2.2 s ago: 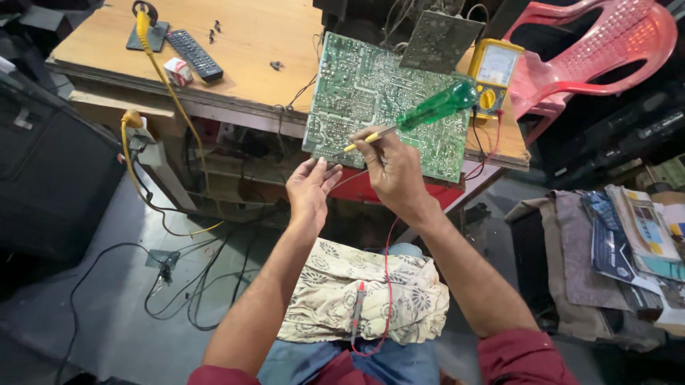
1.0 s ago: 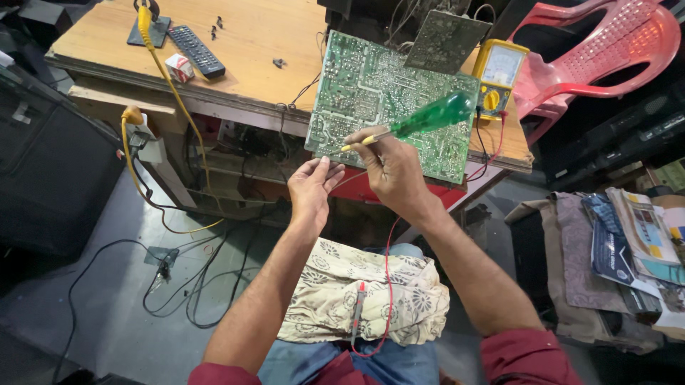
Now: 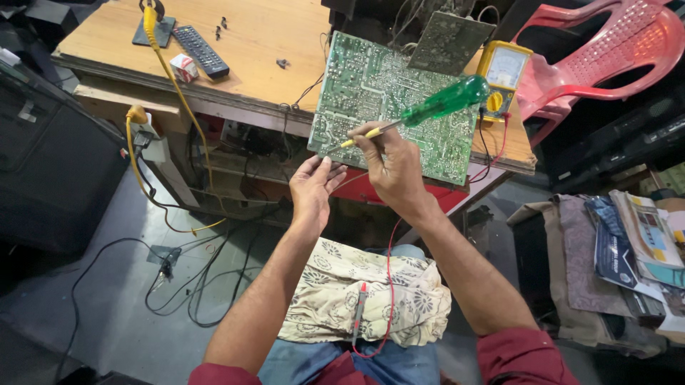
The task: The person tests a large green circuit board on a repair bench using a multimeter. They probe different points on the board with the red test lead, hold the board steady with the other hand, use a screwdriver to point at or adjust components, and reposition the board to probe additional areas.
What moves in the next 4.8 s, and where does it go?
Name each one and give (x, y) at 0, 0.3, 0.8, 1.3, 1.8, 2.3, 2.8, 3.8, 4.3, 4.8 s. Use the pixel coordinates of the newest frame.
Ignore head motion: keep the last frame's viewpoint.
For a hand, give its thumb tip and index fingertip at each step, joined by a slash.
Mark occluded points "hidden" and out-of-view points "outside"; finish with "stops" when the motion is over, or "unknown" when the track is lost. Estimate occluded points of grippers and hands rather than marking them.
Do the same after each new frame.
green-handled screwdriver with yellow shaft: (400, 122) (397, 122) (391, 119) (386, 115) (381, 113) (374, 111) (375, 111) (381, 106) (374, 109) (353, 105)
right hand: (360, 137)/(358, 131) (357, 137)/(356, 131) (354, 136)/(352, 130) (353, 135)/(350, 129) (348, 134)/(345, 126) (343, 134)/(340, 127) (342, 132)/(341, 124) (344, 126)/(345, 118) (342, 129)/(341, 121) (332, 129)/(332, 121)

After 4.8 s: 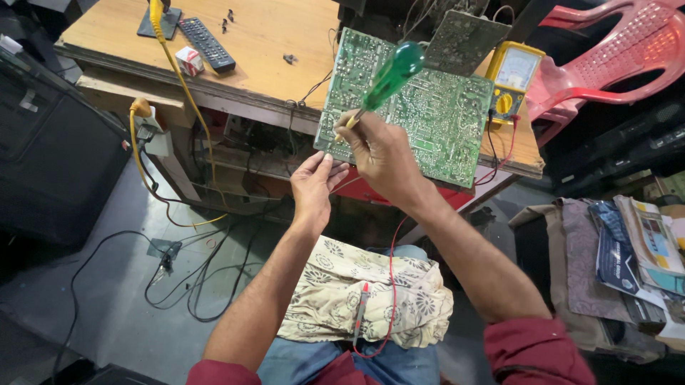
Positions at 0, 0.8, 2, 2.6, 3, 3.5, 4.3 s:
green-handled screwdriver with yellow shaft: (365, 107) (400, 102) (406, 102) (390, 115) (401, 110) (391, 113) (395, 108)
right hand: (343, 131)/(343, 123) (364, 125)/(363, 118) (372, 127)/(369, 121) (363, 137)/(359, 129) (368, 130)/(367, 125) stops

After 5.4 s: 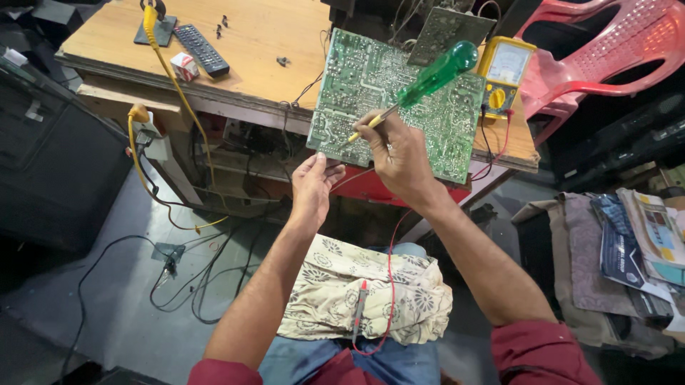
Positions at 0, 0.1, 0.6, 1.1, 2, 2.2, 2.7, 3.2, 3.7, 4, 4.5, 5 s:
green-handled screwdriver with yellow shaft: (397, 106) (398, 105) (388, 109) (387, 97) (247, 56) (248, 56) (252, 48) (253, 54) stops
left hand: (321, 153)/(332, 153) (321, 153)/(332, 154) (320, 153)/(333, 154) (315, 156)/(327, 161) (256, 97)/(256, 105) (256, 77)/(249, 83) (263, 75)/(253, 71) (330, 147)/(336, 158) (329, 144)/(335, 158) (334, 148)/(341, 156) (333, 149)/(334, 154) (332, 150)/(334, 155)
right hand: (362, 128)/(362, 122) (362, 128)/(362, 122) (359, 132)/(356, 127) (356, 136)/(359, 124) (367, 261)/(370, 261) (392, 299)/(393, 299) (397, 297)/(397, 293) (396, 292)/(395, 288) (402, 290)/(400, 289) stops

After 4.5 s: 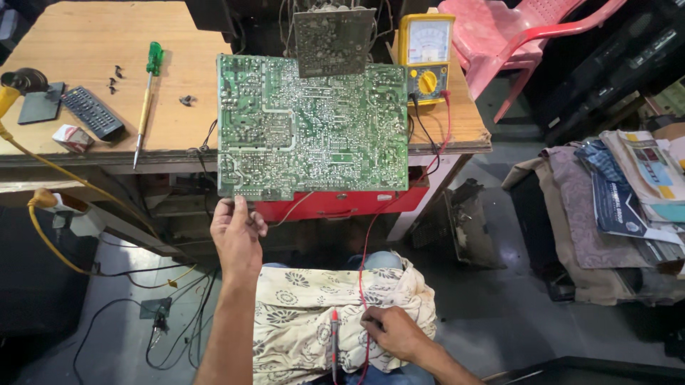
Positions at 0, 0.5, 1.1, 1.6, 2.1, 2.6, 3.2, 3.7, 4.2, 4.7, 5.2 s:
red and gray multimeter probe: (334, 340) (334, 340) (334, 340) (334, 340) (332, 334) (378, 304) (400, 266) (459, 173) (443, 155) (439, 153) (437, 153)
left hand: (239, 197)/(242, 202) (238, 198)/(243, 202) (243, 201)/(250, 205) (240, 202)/(246, 204) (244, 196)/(248, 198) (393, 308)/(395, 295) (396, 271)/(403, 254) (254, 209)/(208, 190) (257, 197)/(216, 180) (263, 199)/(215, 177) (263, 199)/(216, 178)
right hand: (364, 325)/(365, 322) (366, 326)/(366, 325) (363, 344)/(362, 332) (358, 365)/(364, 355) (368, 312)/(364, 298) (428, 248)/(424, 250) (384, 271)/(382, 265) (450, 156)/(451, 157) (430, 139)/(428, 135) (427, 135)/(423, 133) (425, 137)/(421, 134)

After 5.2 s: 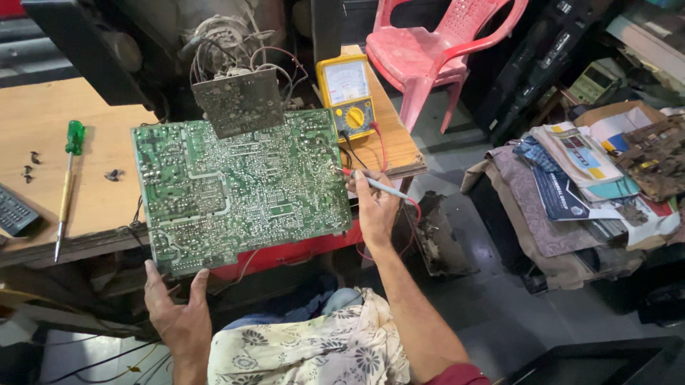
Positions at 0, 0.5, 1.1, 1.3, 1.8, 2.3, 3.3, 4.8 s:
large green circuit board: (242, 189) (236, 192) (235, 193) (235, 192) (228, 198) (226, 191) (237, 191) (240, 188)

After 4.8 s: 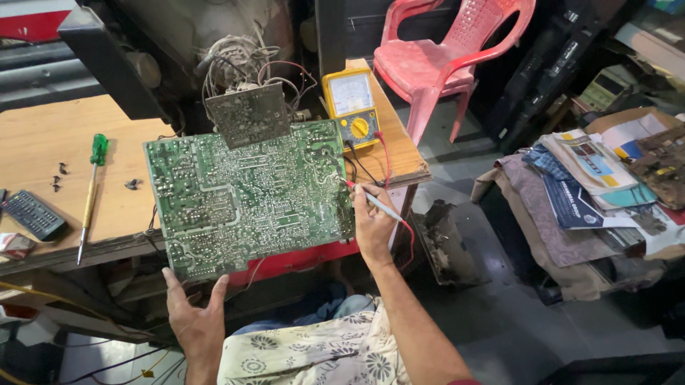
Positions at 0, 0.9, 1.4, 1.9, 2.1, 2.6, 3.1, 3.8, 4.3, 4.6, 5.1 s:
red and gray multimeter probe: (377, 202) (376, 201) (376, 202) (376, 202) (374, 199) (362, 186) stops
right hand: (358, 190)/(359, 186) (358, 190)/(359, 187) (358, 190)/(359, 186) (358, 191)/(358, 186) (358, 188)/(357, 180) (349, 177)/(352, 170) (353, 172)/(355, 167) stops

